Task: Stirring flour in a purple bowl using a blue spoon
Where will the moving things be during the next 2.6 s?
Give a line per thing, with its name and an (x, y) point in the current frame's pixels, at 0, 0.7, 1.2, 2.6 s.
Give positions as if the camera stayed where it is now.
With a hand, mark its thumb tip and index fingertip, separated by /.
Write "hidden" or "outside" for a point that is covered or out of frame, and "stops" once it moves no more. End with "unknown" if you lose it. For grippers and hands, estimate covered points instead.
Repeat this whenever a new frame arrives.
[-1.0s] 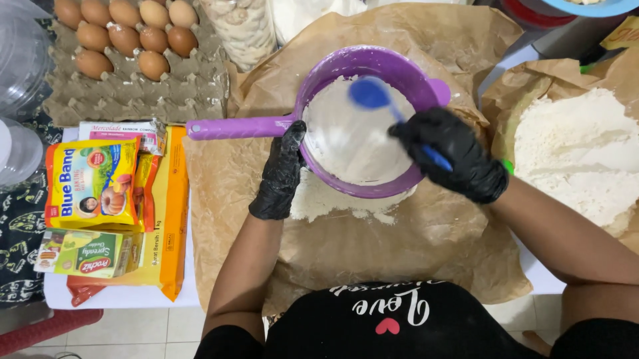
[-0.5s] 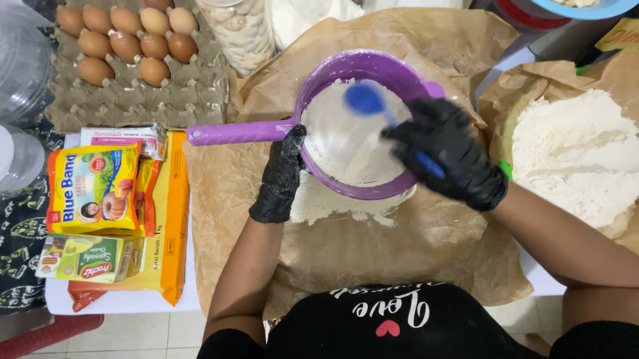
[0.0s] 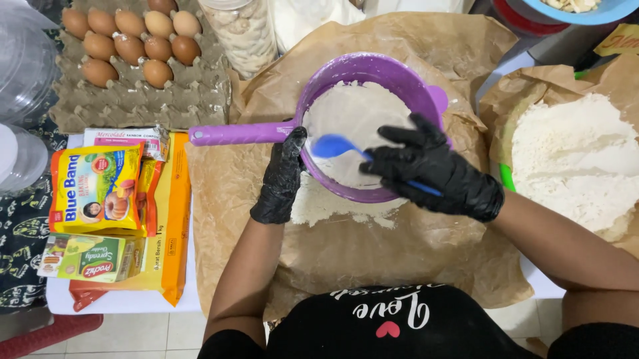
purple sieve with handle: (366, 128) (364, 128) (357, 117) (363, 122)
blue spoon: (375, 163) (375, 168) (401, 133) (391, 156)
left hand: (311, 123)/(305, 121) (308, 114)/(303, 122) (299, 118)/(291, 115) (303, 134)/(295, 116)
right hand: (385, 178)/(365, 158) (395, 157)/(379, 139) (397, 153)/(384, 143) (399, 157)/(382, 144)

